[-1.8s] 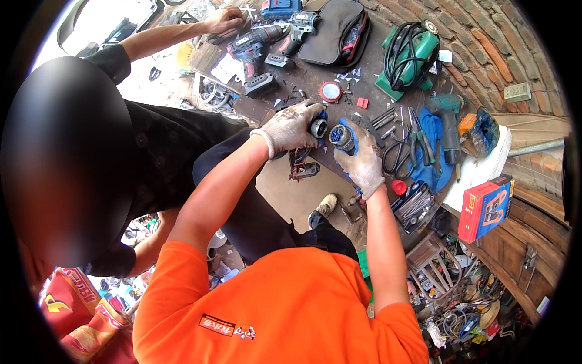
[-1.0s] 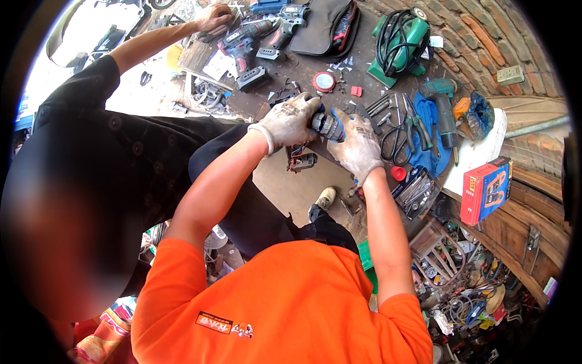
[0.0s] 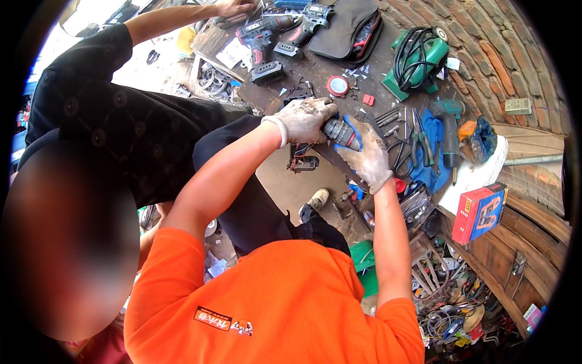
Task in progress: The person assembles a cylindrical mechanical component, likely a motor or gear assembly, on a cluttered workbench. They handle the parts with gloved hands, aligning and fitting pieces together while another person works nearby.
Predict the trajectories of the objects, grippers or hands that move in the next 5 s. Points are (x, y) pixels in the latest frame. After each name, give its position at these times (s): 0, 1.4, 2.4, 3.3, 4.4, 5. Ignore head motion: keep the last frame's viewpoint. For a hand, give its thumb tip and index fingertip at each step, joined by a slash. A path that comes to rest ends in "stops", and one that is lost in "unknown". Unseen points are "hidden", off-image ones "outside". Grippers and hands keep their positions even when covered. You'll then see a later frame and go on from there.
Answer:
left hand: (320, 136)/(328, 117) (322, 134)/(330, 118) (325, 131)/(333, 121) (331, 134)/(337, 119) (329, 134)/(334, 119) (326, 137)/(332, 119)

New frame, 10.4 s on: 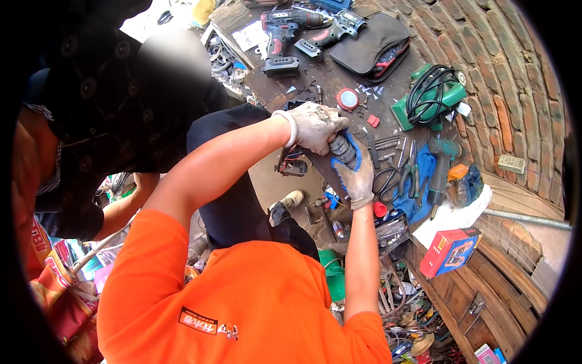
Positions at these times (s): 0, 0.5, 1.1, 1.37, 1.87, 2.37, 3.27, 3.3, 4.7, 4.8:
right hand: (332, 161)/(348, 136) (333, 162)/(350, 137) (332, 162)/(348, 136) (331, 160)/(347, 134) (330, 160)/(345, 135) (329, 162)/(345, 134) (344, 163)/(350, 147) (343, 162)/(351, 145) stops

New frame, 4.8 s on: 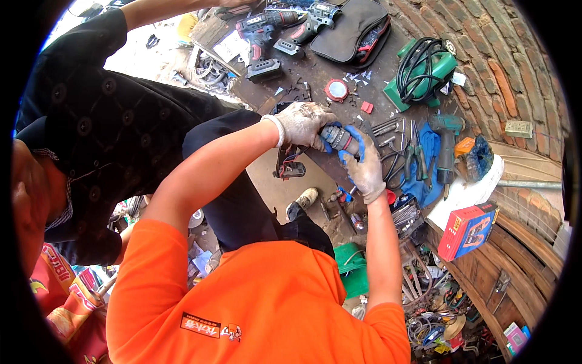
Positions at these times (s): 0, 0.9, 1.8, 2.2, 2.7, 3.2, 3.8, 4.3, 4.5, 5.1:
drill gearbox with chuck: (340, 138) (333, 135) (325, 135) (333, 138) (329, 135) (329, 139) (329, 142) (332, 137) stops
drill motor with wired switch assembly: (294, 152) (300, 149) (306, 139) (304, 146) (300, 150) (304, 147) (292, 151) (310, 142) stops
left hand: (320, 148)/(334, 122) (312, 135)/(328, 118) (303, 144)/(321, 118) (323, 136)/(325, 114) (329, 112)/(322, 113) (330, 116)/(321, 122) (315, 128)/(312, 126) (319, 126)/(321, 118) (321, 131)/(321, 117) (320, 132)/(324, 113)
right hand: (339, 156)/(351, 127) (327, 150)/(339, 120) (319, 148)/(328, 123) (320, 147)/(326, 125) (317, 143)/(328, 122) (317, 146)/(332, 122) (316, 152)/(330, 127) (319, 150)/(335, 119) (318, 151)/(335, 115) (316, 145)/(330, 115)

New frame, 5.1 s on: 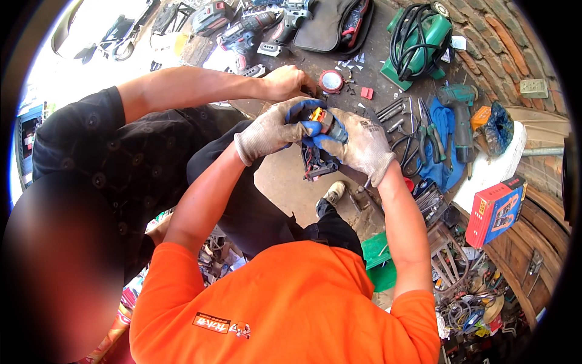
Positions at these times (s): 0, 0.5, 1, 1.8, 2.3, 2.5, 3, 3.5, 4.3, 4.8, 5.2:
drill gearbox with chuck: (334, 128) (331, 129) (329, 130) (328, 129) (334, 126) (336, 125) (332, 128) (341, 131) (342, 138) (347, 130) (344, 129)
drill motor with wired switch assembly: (313, 138) (310, 142) (310, 144) (310, 147) (310, 148) (312, 144) (312, 145) (314, 139) (315, 156) (313, 147) (312, 142)
left hand: (317, 130)/(321, 109) (321, 125)/(317, 111) (321, 125)/(316, 114) (324, 112)/(308, 119) (326, 116)/(318, 115) (328, 121)/(328, 113) (329, 110)/(321, 116) (329, 127)/(338, 99) (324, 150)/(341, 118) (323, 147)/(337, 109) (322, 147)/(335, 110)
right hand: (317, 144)/(329, 109) (316, 143)/(325, 115) (314, 142)/(328, 122) (315, 142)/(329, 123) (316, 140)/(329, 125) (319, 141)/(325, 127) (320, 142)/(335, 120) (334, 154)/(327, 107) (339, 162)/(340, 97) (362, 154)/(364, 116) (357, 146)/(361, 118)

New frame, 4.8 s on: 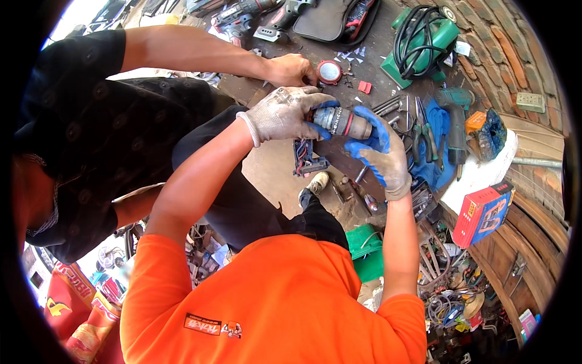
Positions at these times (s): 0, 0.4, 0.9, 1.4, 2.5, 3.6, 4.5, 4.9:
drill gearbox with chuck: (343, 123) (340, 121) (343, 116) (348, 117) (334, 109) (346, 112) (352, 115) (352, 115)
drill motor with wired switch assembly: (306, 138) (306, 133) (317, 130) (318, 131) (309, 115) (317, 124) (322, 129) (321, 131)
left hand: (317, 139)/(334, 101) (316, 139)/(331, 102) (317, 132)/(335, 95) (321, 131)/(340, 95) (316, 125)/(328, 93) (319, 126)/(338, 92) (324, 128)/(344, 93) (324, 127)/(343, 92)
right hand: (358, 149)/(361, 110) (355, 141)/(359, 112) (359, 121)/(357, 118) (353, 134)/(359, 105) (340, 122)/(353, 100) (351, 134)/(371, 95) (362, 130)/(373, 103) (355, 133)/(369, 97)

